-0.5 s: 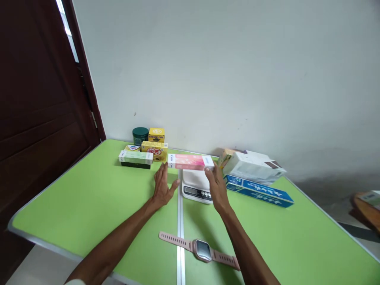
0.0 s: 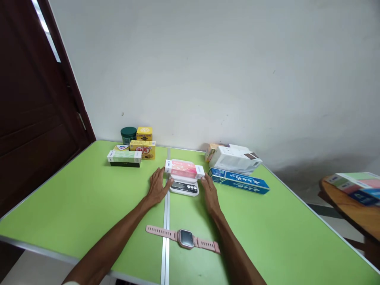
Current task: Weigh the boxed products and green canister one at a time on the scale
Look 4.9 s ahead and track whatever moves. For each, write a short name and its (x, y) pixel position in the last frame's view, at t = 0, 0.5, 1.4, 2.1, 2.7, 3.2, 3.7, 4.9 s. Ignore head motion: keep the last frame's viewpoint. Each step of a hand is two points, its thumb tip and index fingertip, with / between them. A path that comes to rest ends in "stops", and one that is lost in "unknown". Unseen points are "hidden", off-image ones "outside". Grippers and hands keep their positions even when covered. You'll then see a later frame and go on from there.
pink and white long box: (184, 169) (184, 169) (237, 174) (241, 176) stops
light green and white long box: (125, 156) (125, 156) (125, 156) (125, 156) (125, 156) (150, 153) (185, 169) (186, 168)
left hand: (172, 179)/(165, 168) (163, 172)/(153, 162) (227, 189)/(212, 170) (177, 180)/(162, 159) (114, 157)/(108, 156) (138, 163)/(131, 153) (173, 179)/(165, 165) (176, 179)/(166, 166)

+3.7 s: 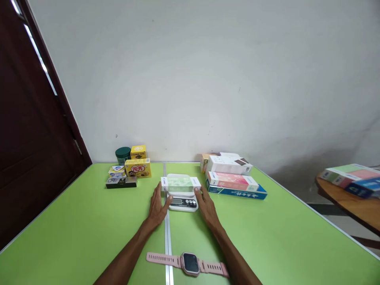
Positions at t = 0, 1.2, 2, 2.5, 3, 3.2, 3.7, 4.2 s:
light green and white long box: (180, 184) (182, 183) (258, 173) (248, 180) (239, 180) stops
black and white long box: (121, 183) (121, 183) (121, 183) (121, 183) (121, 183) (121, 183) (121, 183) (150, 175)
left hand: (170, 196)/(161, 182) (173, 196)/(162, 182) (256, 195)/(231, 170) (245, 192)/(222, 172) (224, 194)/(203, 169) (162, 184)/(146, 170) (114, 182)/(108, 181) (143, 188)/(135, 176)
right hand: (196, 189)/(196, 182) (197, 188)/(201, 180) (287, 176)/(286, 173) (270, 175)/(263, 183) (253, 176)/(270, 170) (201, 182)/(205, 171) (128, 185)/(136, 177) (165, 182)/(174, 170)

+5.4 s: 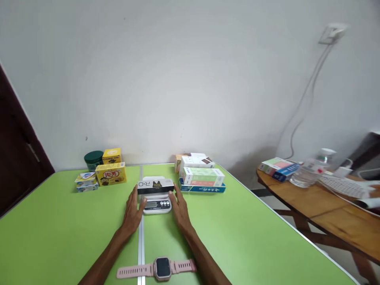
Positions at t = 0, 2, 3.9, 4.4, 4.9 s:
yellow snack box with red lettering: (111, 174) (115, 169) (193, 183) (216, 188) (214, 189)
left hand: (144, 197)/(139, 184) (110, 173)/(98, 165) unknown
right hand: (170, 190)/(172, 181) (124, 161)/(123, 163) (199, 189)/(200, 183) (222, 196)/(226, 200) (173, 195)/(175, 188)

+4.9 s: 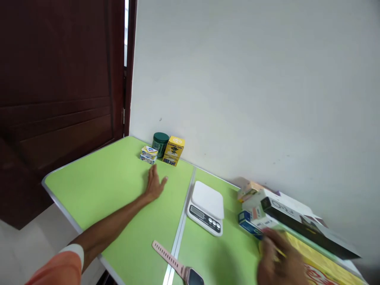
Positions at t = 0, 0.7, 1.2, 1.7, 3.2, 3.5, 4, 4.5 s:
small white and yellow soap pack: (148, 155) (151, 155) (149, 168) (210, 191) (211, 192) (232, 216) outside (253, 256)
left hand: (166, 178)/(157, 165) (146, 147)/(147, 146) (144, 160)/(145, 160) (201, 178)/(202, 177) (202, 199)/(203, 183) (219, 221)/(221, 203) outside/(287, 272) (241, 263)/(240, 242)
right hand: (238, 227)/(239, 219) (149, 156)/(156, 152) (148, 174)/(154, 168) (208, 198)/(215, 193) (211, 201)/(218, 196) (234, 230)/(242, 221) outside (268, 283)/(264, 249)

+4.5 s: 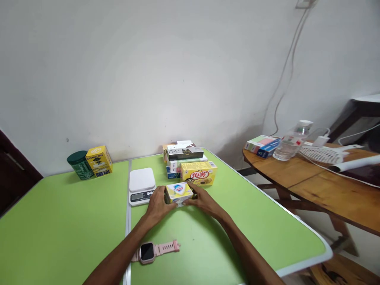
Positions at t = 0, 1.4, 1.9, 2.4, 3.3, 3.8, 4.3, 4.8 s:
yellow snack box with red lettering: (199, 173) hidden (206, 169) stops
small white and yellow soap pack: (179, 193) (184, 179) stops
tall yellow carton: (100, 161) (100, 161) (100, 161) (104, 161) (135, 167) (144, 170) (144, 170) (147, 168)
left hand: (174, 204)/(169, 192) (183, 191)/(175, 175) (103, 183)/(97, 178) (107, 176)/(99, 170) (134, 189)/(123, 175) (131, 192)/(122, 180) (123, 190)/(111, 181) (147, 182)/(137, 167)

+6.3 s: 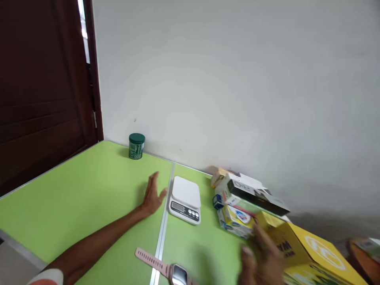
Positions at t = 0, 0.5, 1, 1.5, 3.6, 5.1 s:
tall yellow carton: (312, 257) (312, 257) (312, 257) (312, 257) (312, 257) (290, 254)
dark green canister: (137, 146) (137, 146) (137, 148) (167, 161) (210, 191) (245, 235)
left hand: (165, 189)/(159, 173) (144, 156)/(127, 149) (141, 158)/(131, 151) (169, 175)/(157, 165) (213, 206)/(201, 179) outside/(270, 259)
right hand: (245, 249)/(258, 230) (139, 158)/(146, 158) (137, 155)/(143, 154) (162, 178)/(173, 169) (206, 209)/(226, 196) (373, 281)/(314, 255)

